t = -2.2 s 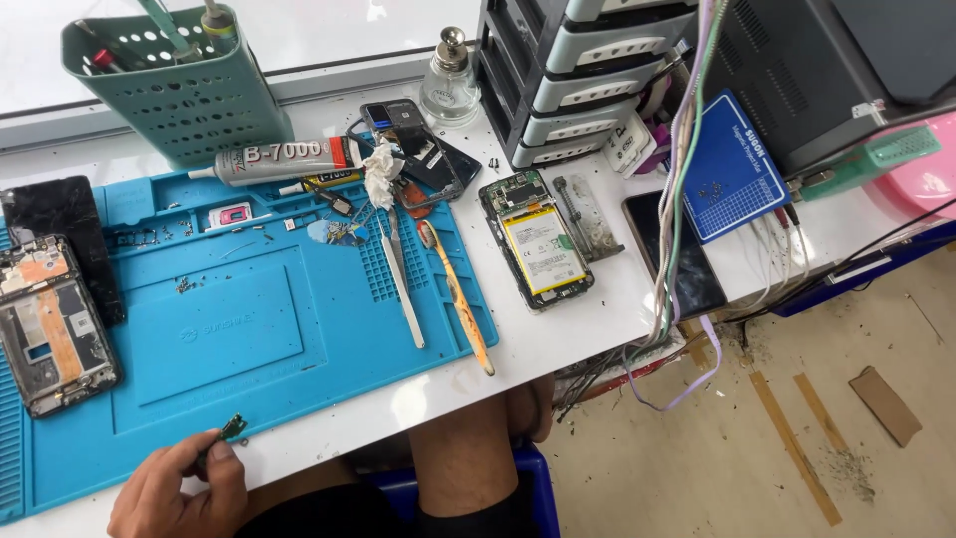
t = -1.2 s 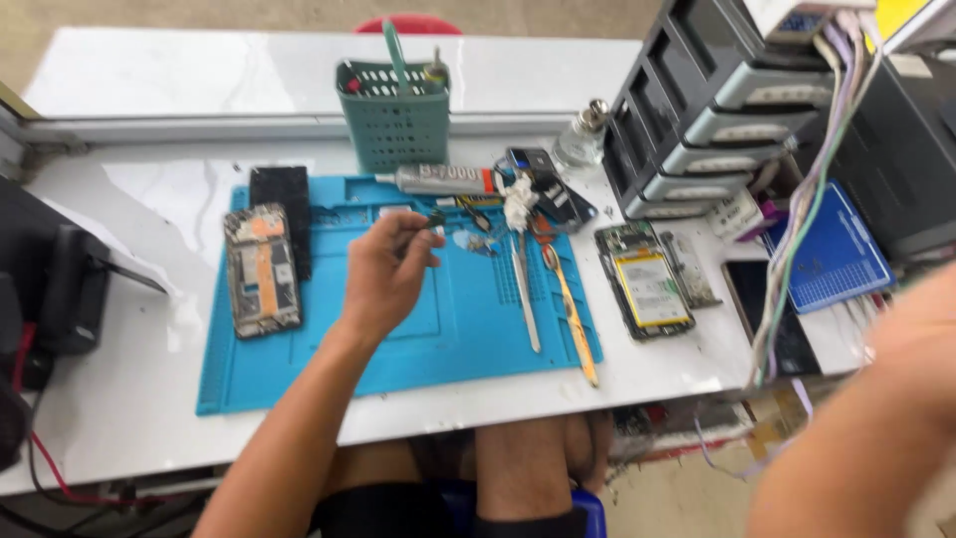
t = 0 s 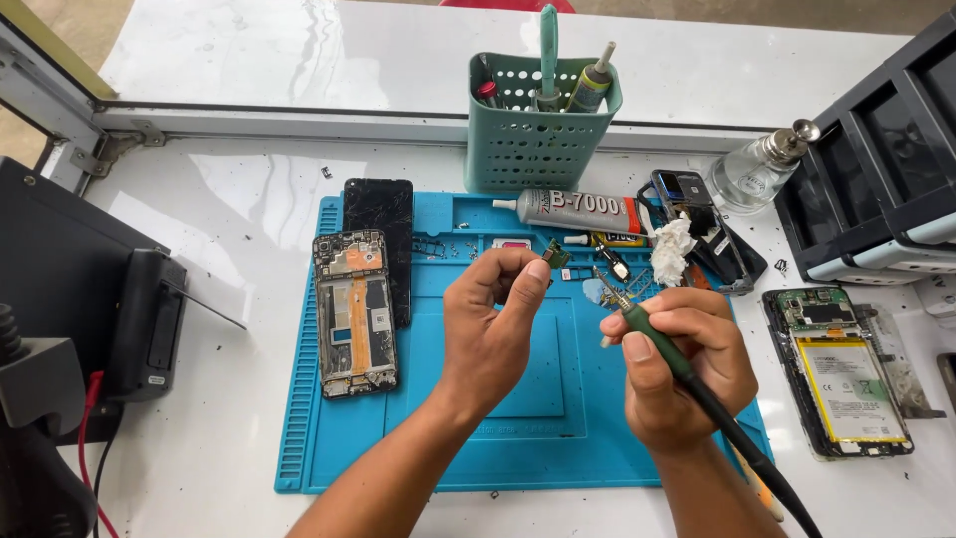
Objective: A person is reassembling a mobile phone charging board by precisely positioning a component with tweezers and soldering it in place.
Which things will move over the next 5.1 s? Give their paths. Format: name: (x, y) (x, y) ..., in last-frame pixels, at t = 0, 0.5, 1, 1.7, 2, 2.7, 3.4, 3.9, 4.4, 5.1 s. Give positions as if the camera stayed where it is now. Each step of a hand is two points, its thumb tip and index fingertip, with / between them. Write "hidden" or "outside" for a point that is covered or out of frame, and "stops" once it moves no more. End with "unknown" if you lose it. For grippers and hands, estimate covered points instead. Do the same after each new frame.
small green charging board: (554, 257) (551, 300) (534, 359) (521, 377) (521, 373) (524, 377) stops
green and black soldering iron: (665, 347) (701, 339) (704, 384) (660, 468) (645, 479) (660, 475) (723, 504) (727, 524) (712, 501) (749, 531)
teal flux syringe: (548, 67) (548, 67) (548, 67) (548, 67) (548, 67) (548, 67) (548, 67) (555, 48) (561, 30) (464, 173)
left hand: (541, 266)/(547, 275) (541, 299)/(564, 267) (527, 381)/(534, 343) (535, 396)/(515, 357) (536, 401)/(515, 357) (538, 402)/(506, 352) (558, 255)/(552, 231) (573, 44)/(538, 15) (569, 48)/(551, 55) (398, 122)/(409, 83)
right hand: (637, 337)/(657, 324) (673, 321)/(692, 312) (666, 348)/(677, 348) (622, 433)/(632, 424) (601, 435)/(609, 430) (620, 428)/(630, 430) (682, 452)/(690, 446) (693, 486)/(702, 468) (685, 474)/(693, 457) (717, 480)/(721, 465)

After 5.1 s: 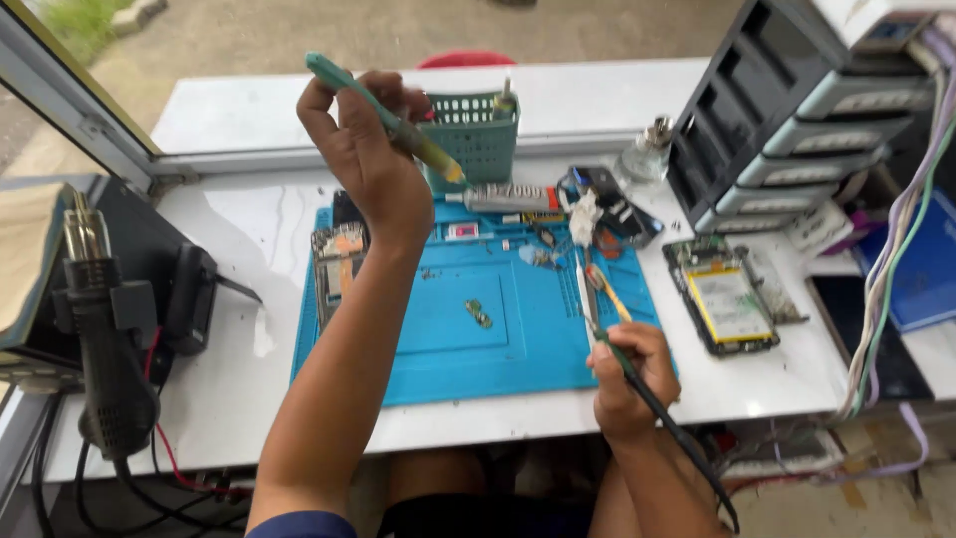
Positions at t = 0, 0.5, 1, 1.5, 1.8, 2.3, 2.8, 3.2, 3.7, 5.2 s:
green and black soldering iron: (633, 377) (628, 379) (598, 327) (614, 350) (616, 355) stops
teal flux syringe: (391, 123) (441, 238) (397, 237) (413, 248) (428, 253) stops
left hand: (351, 92)/(358, 78) (377, 171)/(431, 227) (329, 192)/(388, 243) (349, 200)/(401, 253) (364, 204)/(412, 257) (374, 203)/(416, 253) (377, 204)/(420, 251) stops
right hand: (607, 343)/(612, 337) (603, 345)/(611, 345) (575, 308)/(581, 308) (593, 329)/(596, 330) (594, 334)/(599, 334) stops

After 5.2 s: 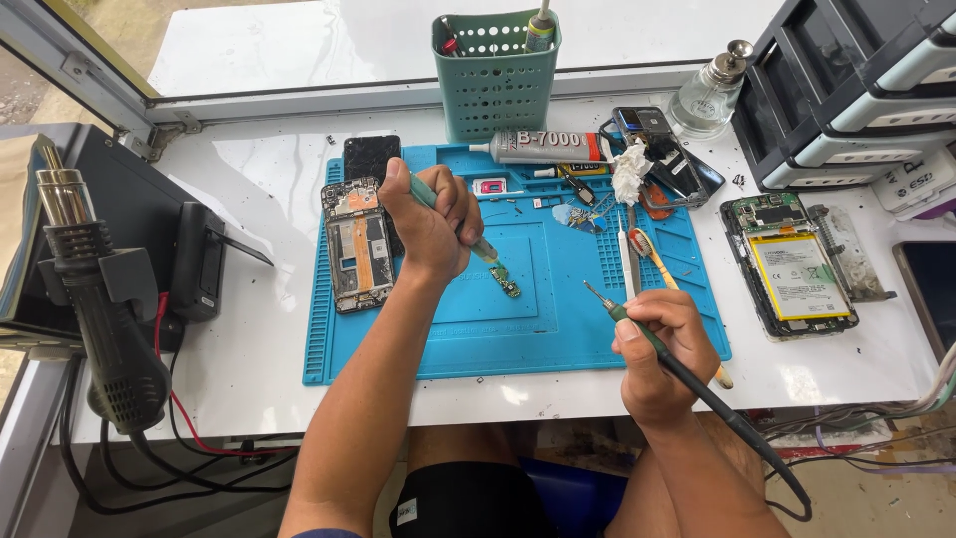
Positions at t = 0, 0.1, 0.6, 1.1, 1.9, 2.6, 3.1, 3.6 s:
green and black soldering iron: (654, 345) (653, 344) (652, 342) (652, 342) (653, 341) (685, 341) (698, 337) (679, 338)
teal flux syringe: (450, 218) (448, 219) (448, 217) (448, 214) (438, 211) outside outside (509, 40)
left hand: (388, 161)/(439, 215) (388, 162)/(440, 215) (387, 161)/(440, 215) (385, 162)/(436, 214) (370, 163)/(431, 211) outside outside (509, 433)/(511, 394)
right hand: (631, 318)/(633, 319) (629, 318)/(633, 318) (628, 318)/(632, 318) (629, 318)/(633, 318) (632, 317)/(636, 317) (662, 315)/(658, 308) (672, 311)/(671, 305) (656, 307)/(650, 303)

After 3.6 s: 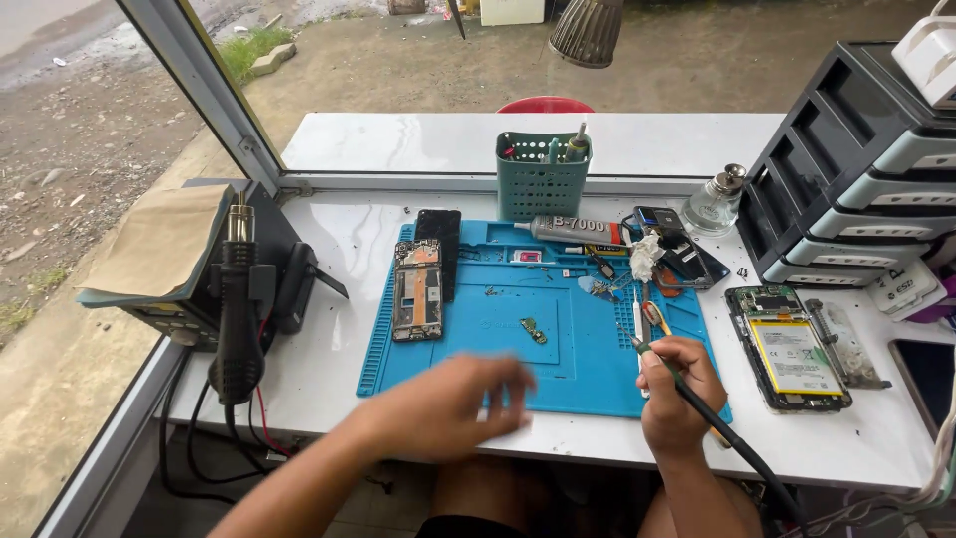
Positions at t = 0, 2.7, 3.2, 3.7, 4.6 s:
green and black soldering iron: (675, 383) (697, 380) (690, 370) (679, 381) (617, 343)
left hand: (527, 418)/(531, 397) (488, 465)/(491, 455) unknown
right hand: (656, 354)/(652, 352) (675, 360)/(677, 353) (669, 352)/(670, 348) (658, 362)/(659, 356) (587, 322)/(591, 323)

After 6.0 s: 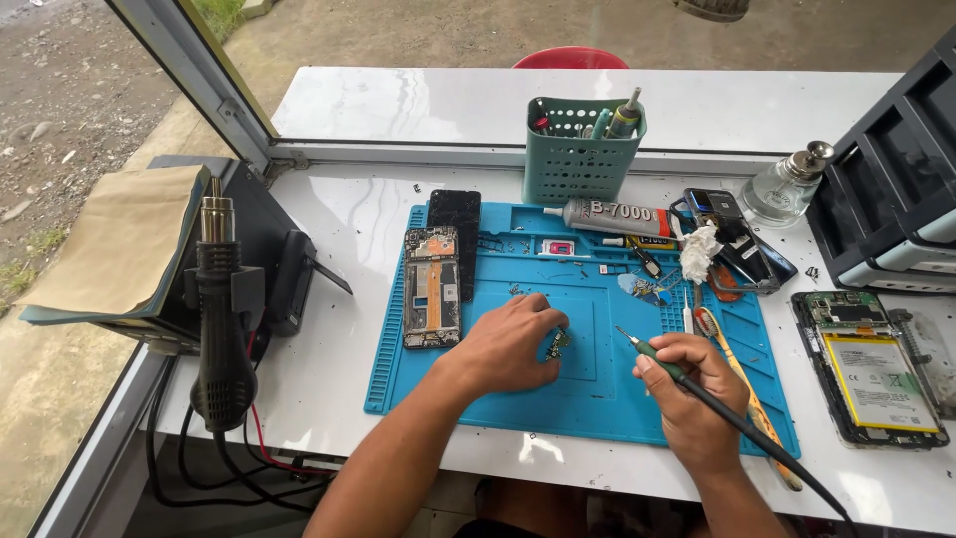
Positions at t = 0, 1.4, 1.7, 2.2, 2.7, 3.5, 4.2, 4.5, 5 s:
small green charging board: (557, 342) (568, 344) (567, 341) (573, 347) (574, 349) (578, 349) (585, 354) stops
green and black soldering iron: (680, 377) (657, 378) (646, 375) (649, 377) (653, 376) (646, 373) (665, 375) stops
left hand: (558, 367)/(567, 324) (563, 364)/(561, 326) (563, 362)/(558, 326) (560, 356)/(558, 332) (560, 345)/(557, 336) (559, 347)/(553, 334) (584, 365)/(563, 343) (578, 359)/(568, 346) (584, 370)/(566, 345)
right hand: (643, 362)/(657, 358) (626, 361)/(634, 355) (614, 356)/(623, 352) (621, 361)/(629, 357) (624, 363)/(631, 355) (620, 357)/(629, 355) (637, 357)/(648, 356) stops

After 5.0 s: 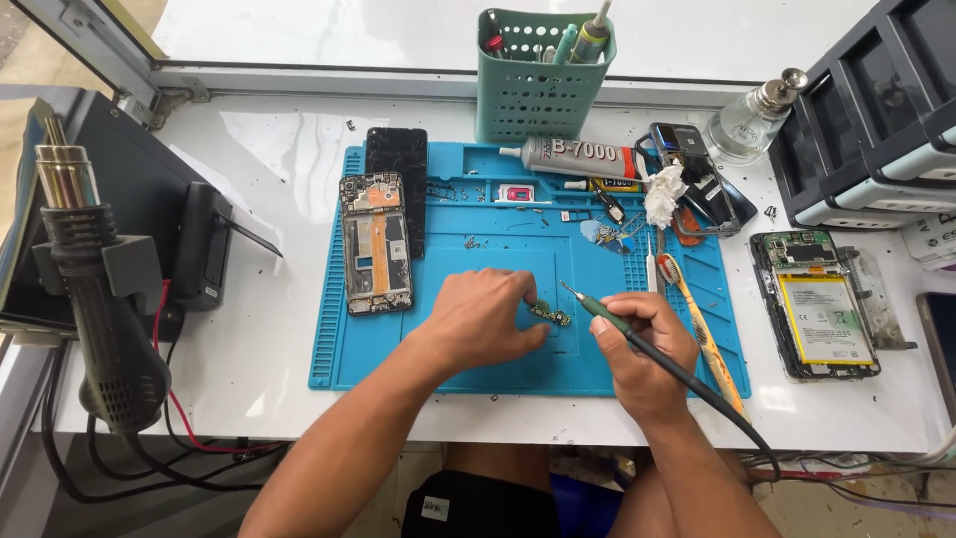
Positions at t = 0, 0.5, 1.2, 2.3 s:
small green charging board: (550, 312) (543, 312) (520, 304) (524, 313)
green and black soldering iron: (627, 332) (649, 331) (635, 332) (604, 328)
left hand: (545, 328)/(526, 302) (562, 318)/(518, 300) (531, 323)/(499, 296) (513, 286)/(504, 271)
right hand: (601, 314)/(611, 312) (623, 310)/(637, 311) (609, 312)/(620, 313) (578, 312)/(588, 310)

